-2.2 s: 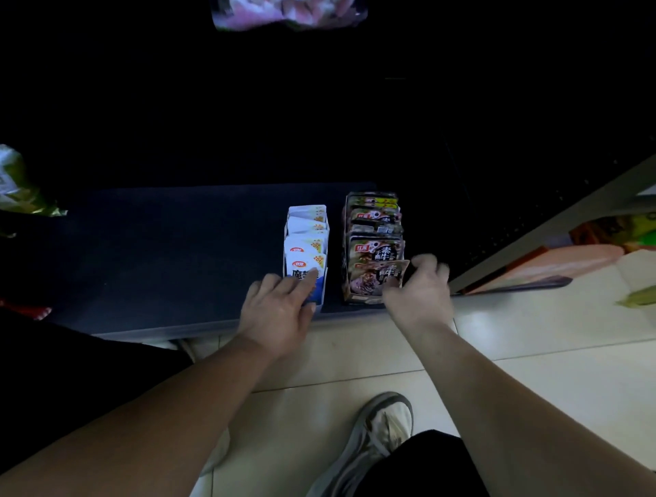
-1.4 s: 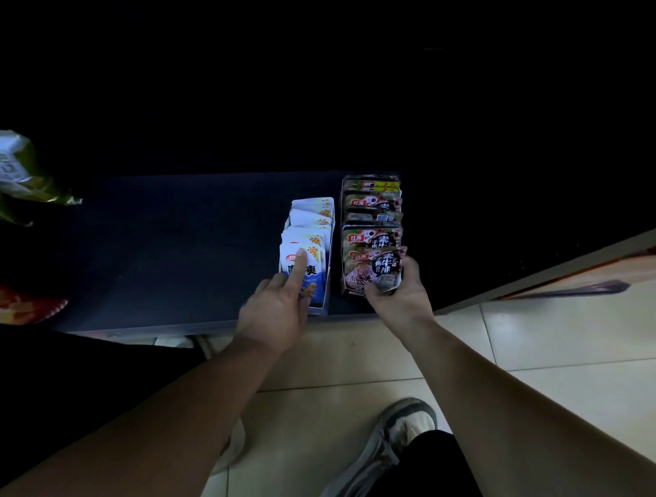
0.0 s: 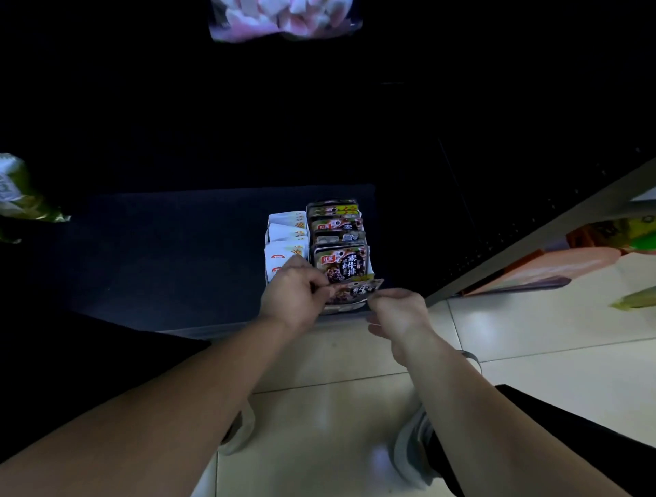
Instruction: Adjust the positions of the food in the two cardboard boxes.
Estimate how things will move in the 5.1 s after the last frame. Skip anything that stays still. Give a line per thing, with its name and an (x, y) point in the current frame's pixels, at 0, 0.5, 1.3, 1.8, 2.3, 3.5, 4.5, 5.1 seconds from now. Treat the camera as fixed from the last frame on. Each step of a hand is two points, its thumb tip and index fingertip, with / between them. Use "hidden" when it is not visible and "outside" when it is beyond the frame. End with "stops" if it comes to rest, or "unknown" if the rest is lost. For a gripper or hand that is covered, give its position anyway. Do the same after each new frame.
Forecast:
dark vegetarian steak packet: (341, 263) (341, 263) (341, 263) (341, 263) (341, 263) (344, 267) (351, 249) (348, 294)
left hand: (330, 289)/(328, 292) (327, 275)/(329, 275) (346, 286)/(345, 281) (312, 286)/(324, 264) (332, 301)/(336, 303) (323, 256)/(326, 253) (317, 273)/(322, 260) (334, 291)/(342, 289)
right hand: (372, 300)/(374, 293) (357, 283)/(361, 293) (369, 274)/(374, 280) (359, 295)/(354, 294) (384, 283)/(376, 262) (350, 257)/(353, 258) (363, 245)/(367, 244) (356, 278)/(351, 280)

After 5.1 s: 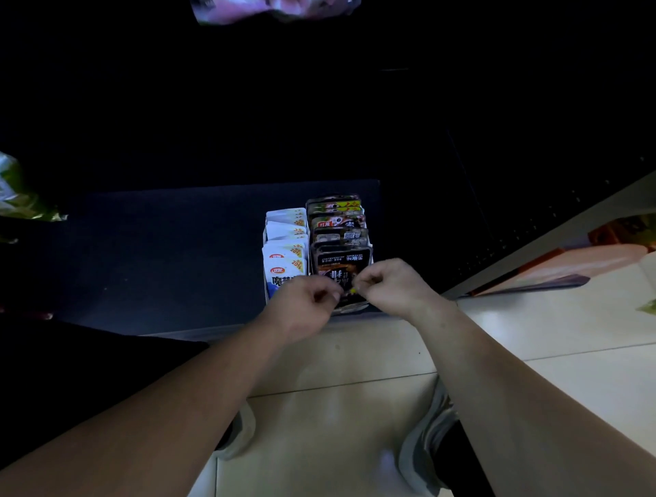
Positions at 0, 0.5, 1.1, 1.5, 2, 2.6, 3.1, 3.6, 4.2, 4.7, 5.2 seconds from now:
dark vegetarian steak packet: (341, 266) (338, 273) (339, 260) (342, 264) (333, 250) (351, 235) (347, 247) (338, 268) hidden hidden hidden
left hand: (334, 293)/(343, 290) (329, 295)/(338, 298) (324, 293)/(332, 297) (317, 269)/(315, 252) (314, 253)/(316, 246) (327, 287)/(324, 282) (327, 289)/(314, 289) (327, 292)/(323, 274) (340, 307)/(342, 300) (338, 314)/(339, 297) (316, 269)/(319, 266)
right hand: (358, 278)/(353, 281) (348, 257)/(354, 252) (363, 242)/(357, 235) (379, 256)/(362, 242) (360, 276)/(364, 272) (365, 235)/(368, 227) (355, 236)/(350, 222) (355, 259)/(335, 250) (371, 262)/(356, 247) (351, 261)/(349, 262) (365, 242)/(361, 241)

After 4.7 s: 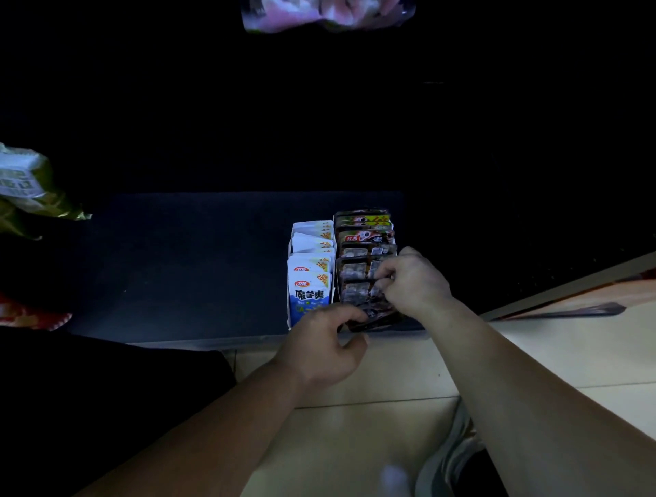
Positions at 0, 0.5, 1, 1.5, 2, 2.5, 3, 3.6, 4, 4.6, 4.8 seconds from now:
dark vegetarian steak packet: (364, 291) (373, 275) (378, 304) (385, 303) (391, 292) (408, 306) (402, 313) (413, 319) (454, 236) (387, 236) (396, 234)
dark vegetarian steak packet: hidden hidden hidden hidden hidden (381, 298) (378, 286) (372, 290) (378, 276) (373, 258) (384, 263)
left hand: (366, 334)/(367, 316) (344, 285)/(347, 282) (358, 306)/(350, 291) (359, 322)/(369, 302) (365, 304)/(369, 312) (370, 320)/(379, 295) (359, 299)/(365, 309) (360, 294)/(361, 305) (357, 287)/(355, 302) (387, 290)/(390, 280) (381, 313)/(409, 274)
right hand: (377, 277)/(376, 279) (396, 260)/(394, 259) (397, 320)/(400, 310) (402, 307)/(404, 299) (415, 281)/(408, 263) (415, 284)/(414, 255) (422, 307)/(414, 270) (427, 309)/(422, 286) (470, 257)/(472, 251) (390, 290)/(373, 249) (392, 265)/(386, 248)

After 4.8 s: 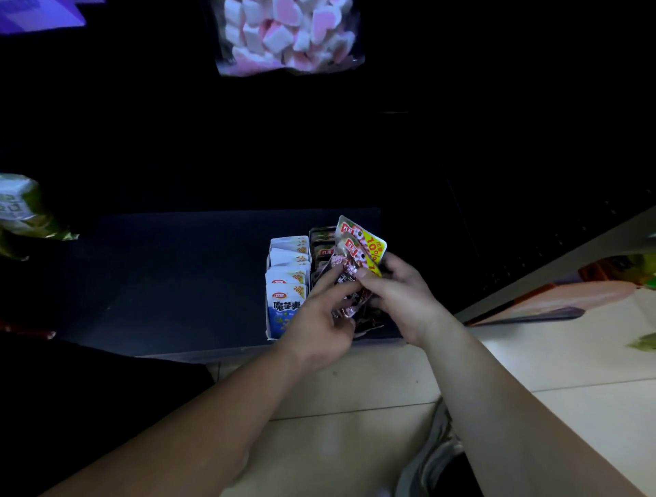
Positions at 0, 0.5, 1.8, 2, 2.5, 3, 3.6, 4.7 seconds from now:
dark vegetarian steak packet: (362, 248) (354, 254) (340, 273) hidden hidden hidden hidden hidden
dark vegetarian steak packet: (351, 275) (344, 276) (338, 295) (338, 295) hidden hidden hidden hidden
dark vegetarian steak packet: hidden hidden hidden hidden (338, 288) (337, 283) (338, 297) (348, 264)
left hand: (351, 321)/(373, 284) (339, 320)/(341, 310) (335, 315)/(328, 315) (333, 310)/(326, 313) (332, 320)/(339, 318) (330, 323)/(336, 318) (320, 275)/(330, 282) (326, 314)/(330, 303)
right hand: (359, 276)/(354, 261) (367, 262)/(360, 260) (365, 282)/(351, 253) (363, 285)/(351, 279) (351, 281)/(347, 275) (351, 287)/(346, 287) (349, 306)/(352, 301) (361, 284)/(369, 239)

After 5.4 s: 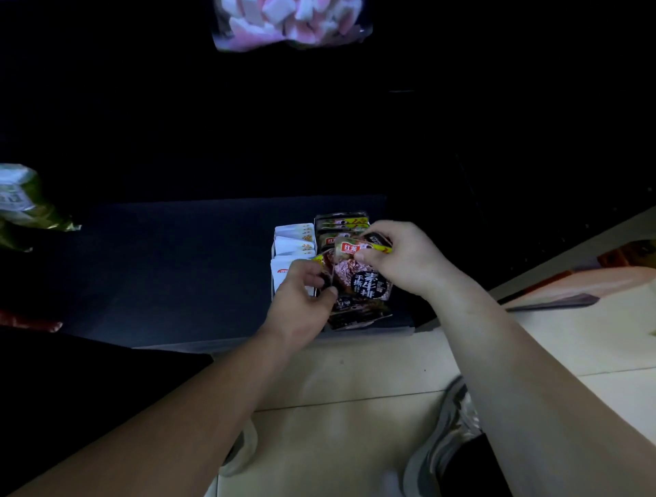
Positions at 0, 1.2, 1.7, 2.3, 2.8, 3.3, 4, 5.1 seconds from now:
dark vegetarian steak packet: (360, 272) (360, 250) (339, 262) (344, 273) (340, 283) hidden hidden hidden
dark vegetarian steak packet: (325, 268) (364, 236) (342, 257) (343, 267) (340, 280) hidden hidden hidden
dark vegetarian steak packet: hidden hidden hidden hidden (347, 260) (347, 260) (347, 279) (352, 287)
left hand: (334, 288)/(323, 272) (343, 275)/(343, 248) (295, 254)/(305, 244) (311, 269)/(322, 261) (316, 283)/(323, 263) (335, 300)/(345, 273) (331, 297)/(339, 292) (321, 288)/(333, 275)
right hand: (356, 250)/(356, 242) (392, 223)/(384, 222) (382, 284)/(371, 252) (379, 291)/(368, 246) (354, 281)/(349, 276) (353, 287)/(350, 279) (355, 272)/(353, 271) (370, 272)/(387, 264)

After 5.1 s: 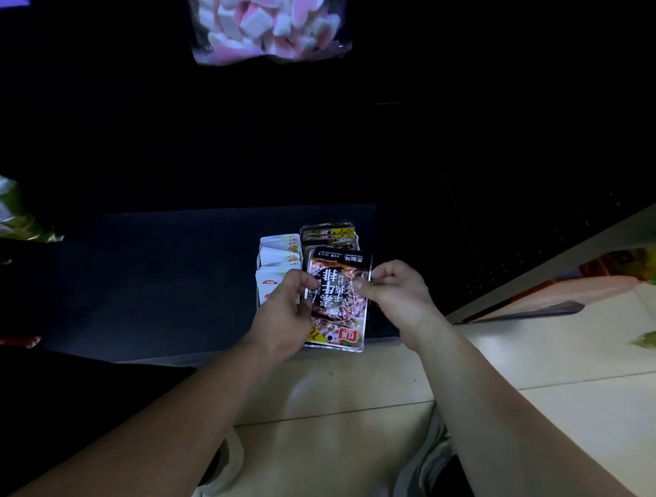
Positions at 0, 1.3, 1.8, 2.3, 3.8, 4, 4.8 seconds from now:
dark vegetarian steak packet: (337, 298) (387, 284) (395, 276) (400, 319) (365, 282) (355, 280) (366, 261)
dark vegetarian steak packet: hidden (331, 282) (335, 276) (354, 302) (385, 258) (385, 253) (333, 235)
left hand: (306, 300)/(318, 286) (313, 281)/(310, 291) (314, 277)/(315, 289) (332, 284)/(320, 278) (342, 289)/(337, 273) (330, 280)/(336, 275) (334, 283)/(340, 260)
right hand: (355, 283)/(372, 275) (408, 287)/(393, 258) (404, 265)/(393, 248) (366, 266)/(352, 259) (368, 264)/(369, 252) (360, 262)/(368, 259) (376, 252)/(376, 251)

